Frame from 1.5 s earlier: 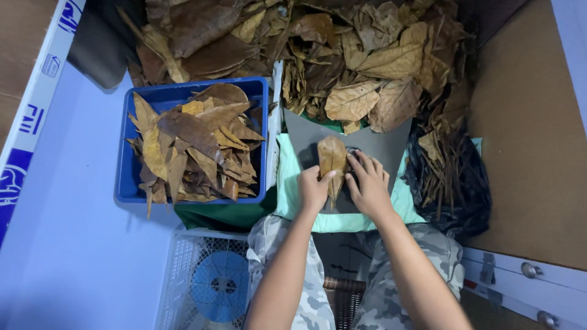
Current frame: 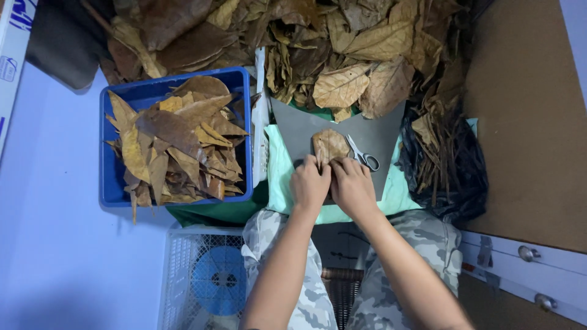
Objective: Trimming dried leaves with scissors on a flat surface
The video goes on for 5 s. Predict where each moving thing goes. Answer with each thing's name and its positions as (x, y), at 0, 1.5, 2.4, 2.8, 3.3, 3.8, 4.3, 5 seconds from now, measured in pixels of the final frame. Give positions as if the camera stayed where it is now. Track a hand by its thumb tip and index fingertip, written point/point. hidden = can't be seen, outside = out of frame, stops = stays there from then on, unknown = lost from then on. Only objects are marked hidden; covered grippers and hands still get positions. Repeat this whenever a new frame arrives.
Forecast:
folded dried brown leaf: (330, 148) (314, 155) (293, 166) (292, 169) (292, 168) (292, 168) (293, 163) (313, 151)
black-handled scissors: (361, 156) (372, 160) (357, 176) (346, 182) (346, 180) (344, 180) (354, 174) (366, 154)
left hand: (323, 166)/(316, 167) (334, 178)/(318, 162) (340, 167)/(337, 169) (340, 165)/(339, 165) (340, 164)/(340, 166) (340, 165)/(339, 168) (340, 168)/(340, 168) (329, 166)/(328, 166)
right hand: (333, 180)/(333, 164) (370, 172)/(378, 155) (355, 189)/(361, 178) (341, 192)/(351, 191) (347, 188)/(349, 181) (344, 188)/(346, 178) (350, 182)/(357, 166) (348, 173)/(352, 166)

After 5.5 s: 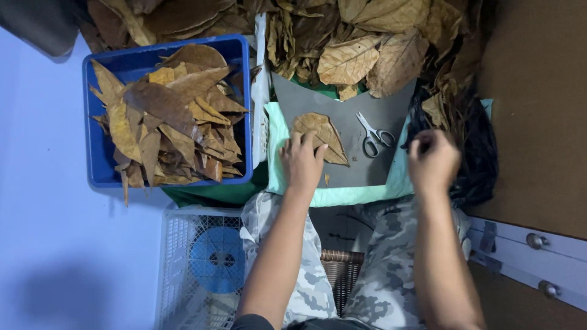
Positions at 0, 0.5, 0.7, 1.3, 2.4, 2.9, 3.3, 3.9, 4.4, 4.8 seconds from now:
folded dried brown leaf: (321, 136) (340, 135) (340, 136) (341, 129) (333, 124) (336, 123) stops
black-handled scissors: (371, 137) (372, 136) (373, 137) (361, 158) (352, 182) (351, 182) (352, 180) stops
left hand: (325, 146)/(315, 134) (345, 156)/(333, 137) (342, 162)/(327, 146) (326, 154)/(330, 148) (342, 161)/(342, 147) (344, 159)/(346, 145) (344, 157)/(345, 142) (344, 157)/(344, 141) stops
right hand: (418, 142)/(420, 140) (378, 149)/(384, 136) (371, 154)/(384, 137) (356, 170)/(365, 154) (349, 190)/(348, 183) (348, 185)/(344, 190) (346, 182)/(343, 188) (346, 183)/(343, 188) (345, 182)/(340, 185) (343, 182)/(339, 183)

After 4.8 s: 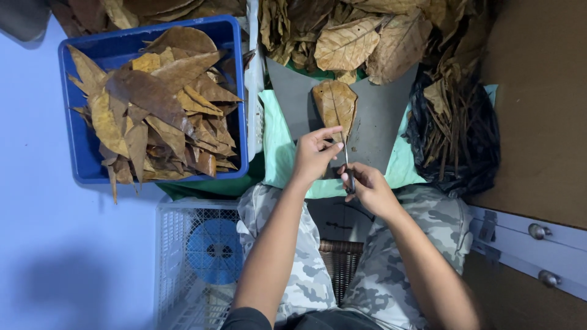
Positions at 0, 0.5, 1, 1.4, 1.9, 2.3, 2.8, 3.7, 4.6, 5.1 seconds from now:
black-handled scissors: (348, 168) (349, 166) (349, 164) (349, 165) (352, 160) (353, 159) (352, 158) (350, 155) (347, 156) (345, 157)
left hand: (342, 146)/(341, 127) (343, 148)/(344, 129) (343, 148)/(343, 127) (343, 149)/(343, 127) (347, 151)/(349, 129) (347, 151)/(349, 126) (347, 150)/(348, 123) (346, 150)/(347, 123) (341, 135)/(325, 108) (342, 136)/(339, 136)
right hand: (342, 173)/(338, 174) (344, 167)/(338, 171) (345, 167)/(339, 174) (344, 168)/(337, 172) (346, 162)/(340, 165) (348, 164)/(342, 167) (346, 166)/(341, 166) (346, 160)/(340, 158) (343, 164)/(341, 160) (342, 166)/(339, 162)

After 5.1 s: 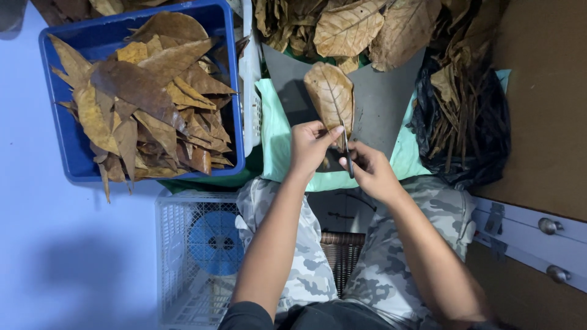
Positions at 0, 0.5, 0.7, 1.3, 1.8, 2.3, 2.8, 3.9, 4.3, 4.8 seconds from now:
folded dried brown leaf: (332, 97) (342, 102) (344, 102) (343, 102) (341, 101) (342, 104) stops
right hand: (344, 159)/(340, 155) (346, 159)/(342, 152) (344, 156)/(340, 152) (346, 158)/(341, 151) (344, 157)/(342, 154) (343, 157)/(348, 160) (339, 151)/(342, 153) (342, 152)/(350, 161) stops

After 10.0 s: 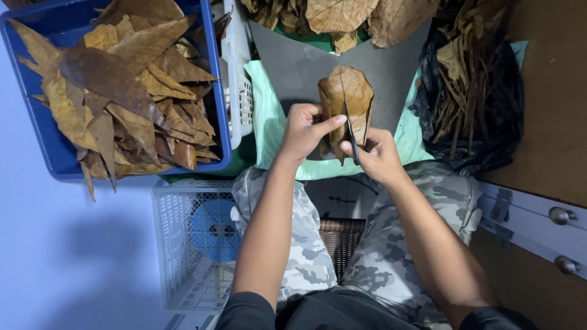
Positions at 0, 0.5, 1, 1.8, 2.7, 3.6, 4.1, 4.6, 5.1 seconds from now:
left hand: (349, 117)/(345, 119) (349, 117)/(343, 122) (344, 118)/(340, 116) (344, 117)/(340, 117) (348, 119)/(347, 112) (347, 110)/(340, 111) (341, 116)/(334, 121) (344, 115)/(338, 112) (340, 103)/(336, 106)

